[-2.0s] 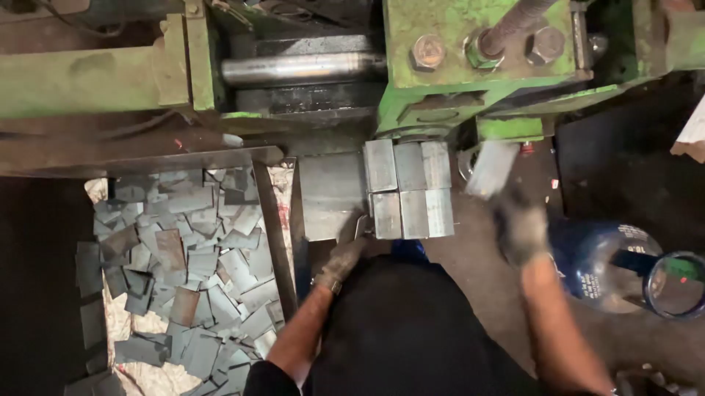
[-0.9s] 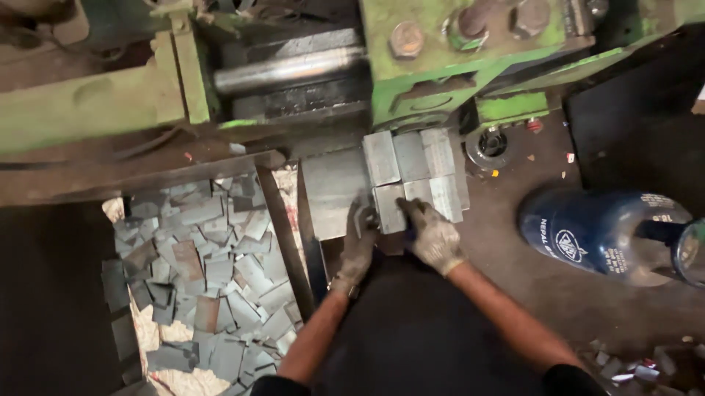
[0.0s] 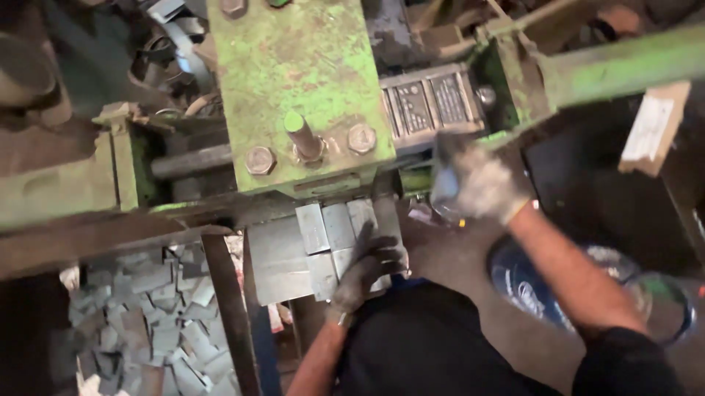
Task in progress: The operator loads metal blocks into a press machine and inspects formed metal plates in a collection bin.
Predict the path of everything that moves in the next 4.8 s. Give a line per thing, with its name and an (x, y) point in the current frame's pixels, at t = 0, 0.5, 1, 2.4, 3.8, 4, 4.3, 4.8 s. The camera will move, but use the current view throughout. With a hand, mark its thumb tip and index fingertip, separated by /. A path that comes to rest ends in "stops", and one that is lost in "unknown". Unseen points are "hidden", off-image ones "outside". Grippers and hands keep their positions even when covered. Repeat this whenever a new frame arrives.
grey rectangular metal plate: (445, 181) (441, 100) (402, 106) (384, 117) stops
left hand: (373, 261)/(370, 223) (345, 292)/(346, 261) (348, 292)/(348, 271) (355, 283)/(354, 256) (312, 317)/(309, 308) (315, 322)/(303, 308) (322, 331)/(309, 318) outside
right hand: (444, 198)/(450, 145) (451, 129)/(427, 58) (413, 135)/(381, 71) (397, 108)/(396, 81) (428, 219)/(422, 210) (422, 222)/(419, 218) (435, 217)/(424, 222) unknown

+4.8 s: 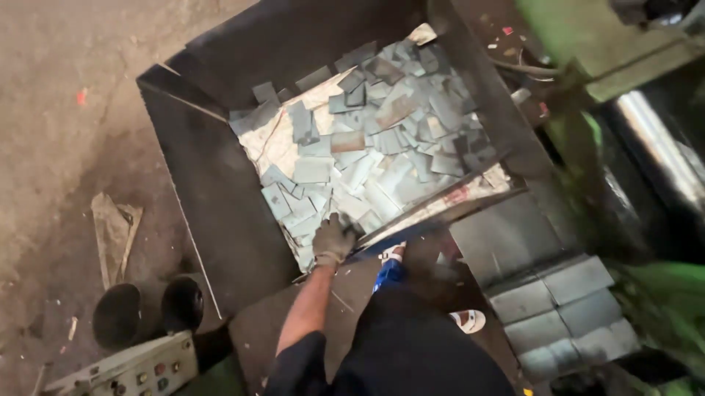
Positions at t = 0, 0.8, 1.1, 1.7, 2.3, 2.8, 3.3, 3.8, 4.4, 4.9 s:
grey rectangular metal plate: outside outside outside outside outside outside outside outside outside (548, 316)
grey metal blanks: hidden hidden (355, 208) (383, 168) (479, 213) (505, 304) (480, 299) (485, 247) (480, 220) (513, 257)
left hand: (352, 226)/(338, 214) (338, 222)/(338, 215) (331, 219)/(333, 210) (327, 180)/(331, 170) (452, 206)/(480, 222) (496, 273)/(513, 292) (456, 318)/(460, 313) (484, 263)/(491, 266) (463, 231)/(481, 236) (514, 267)/(524, 266)

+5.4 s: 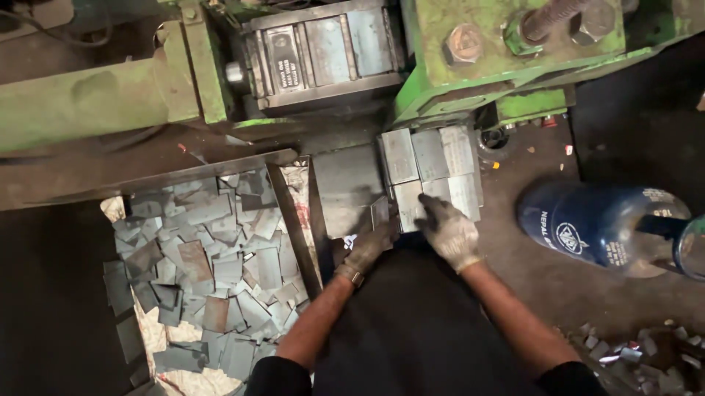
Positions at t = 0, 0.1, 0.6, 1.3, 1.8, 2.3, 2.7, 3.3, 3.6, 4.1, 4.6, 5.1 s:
grey rectangular metal plate: (328, 52) (328, 52) (309, 51) (358, 139) (446, 201) (436, 200) (435, 197) (434, 191) stops
bluish metal plate: (370, 43) (370, 43) (370, 43) (370, 43) (370, 43) (370, 43) (370, 43) (343, 52) (436, 186) (464, 192) (454, 190) (454, 190)
grey metal blanks: (380, 211) (380, 211) (352, 220) (355, 210) (378, 205) (378, 206) (381, 202) (359, 218) (379, 209) (380, 202) (370, 201) (299, 122)
left hand: (393, 226)/(396, 221) (392, 231)/(396, 219) (362, 228)/(359, 208) (363, 231)/(370, 221) (393, 227)/(400, 219) (386, 223)/(393, 218) (390, 225)/(398, 219) (374, 232)/(367, 206) (390, 224)/(392, 217) (388, 216)/(384, 198) (390, 218)/(390, 218) (300, 207)/(315, 191)
right hand: (416, 222)/(421, 194) (411, 232)/(419, 195) (317, 84)/(332, 50) (389, 143)/(386, 109) (461, 211)/(462, 190) (442, 217)/(449, 186) (406, 166)/(411, 137) (359, 78)/(365, 52) (449, 190)/(453, 174) (474, 197)/(480, 188) (383, 248)/(373, 188) (309, 155)/(269, 83)

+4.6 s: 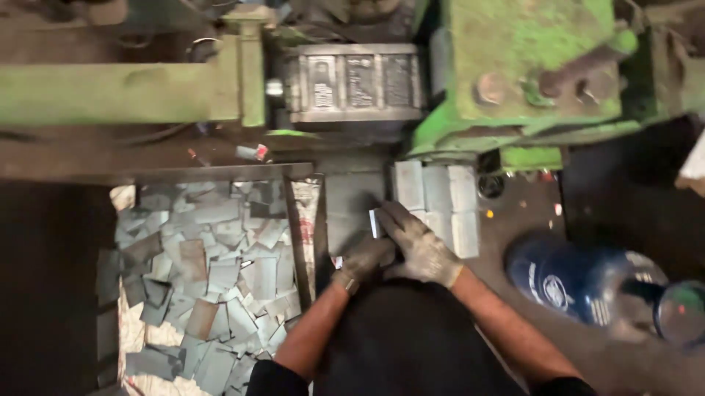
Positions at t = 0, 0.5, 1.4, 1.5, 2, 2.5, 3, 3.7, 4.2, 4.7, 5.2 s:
grey metal blanks: (378, 223) (330, 138) (345, 71) (342, 72) (321, 70) (343, 72) (356, 68) stops
left hand: (393, 243)/(392, 244) (310, 221)/(325, 207) (307, 225)/(323, 219) (309, 228)/(322, 221) (301, 236)/(318, 235) (300, 241)/(313, 236) (318, 230)/(331, 226) (312, 234)/(324, 230) (306, 238)/(321, 233) (306, 241)/(321, 233) (325, 233)/(339, 221)
right hand: (387, 268)/(385, 209) (329, 171)/(305, 101) (361, 87)/(333, 39) (354, 87)/(331, 42) (282, 75)/(322, 40) (337, 41)/(342, 26) (374, 85)/(386, 59) (393, 68)/(404, 61) (345, 90)/(350, 64) (307, 89)/(308, 61) (427, 198)/(429, 178)

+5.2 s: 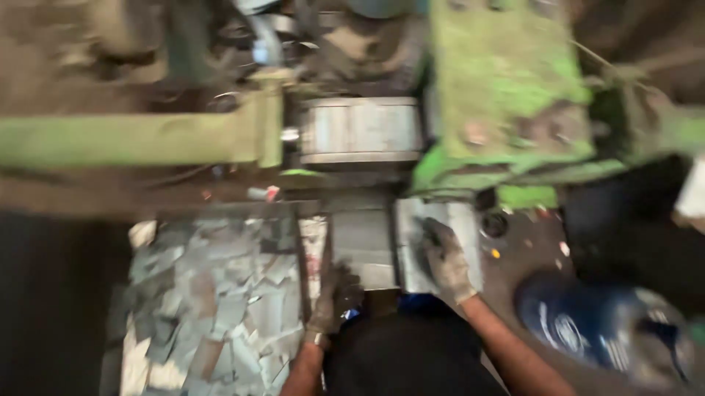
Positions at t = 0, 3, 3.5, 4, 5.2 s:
small bunch of metal blanks: hidden (189, 357) (194, 346) (206, 354) hidden
left hand: (332, 274)/(346, 264) (191, 366)/(182, 360) (190, 360)/(176, 344) (214, 351)/(209, 341) (435, 295)/(442, 288)

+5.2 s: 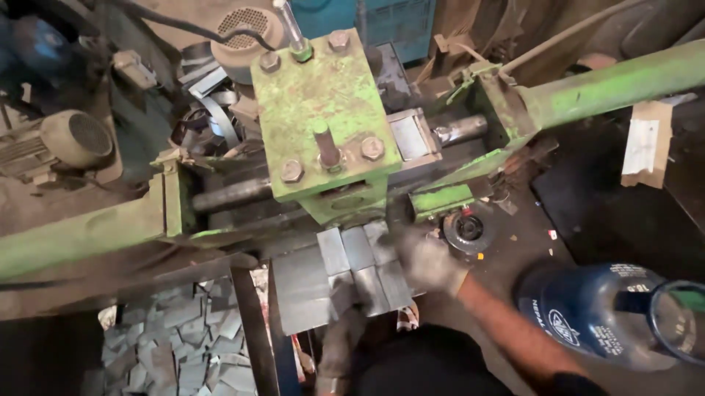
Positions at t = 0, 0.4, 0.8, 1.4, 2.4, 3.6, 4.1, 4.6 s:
grey rectangular metal plate: (410, 137) (415, 130) (437, 122) (385, 282) (371, 274) stops
small bunch of metal blanks: hidden (290, 369) (291, 356) (309, 306) (311, 296) (310, 300) (311, 297) (302, 298)
left hand: (350, 319)/(360, 311) (308, 363)/(297, 351) (307, 355)/(303, 348) (319, 313)/(313, 290) (319, 305)/(312, 283) (319, 307)/(314, 288) (316, 308)/(312, 286) (309, 308)/(307, 287)
right hand: (401, 263)/(391, 243) (407, 145)/(424, 129) (445, 138)/(446, 128) (403, 294)/(405, 276) (422, 227)/(436, 218) (372, 303)/(376, 284) (349, 301)/(360, 280) (382, 251)/(396, 229)

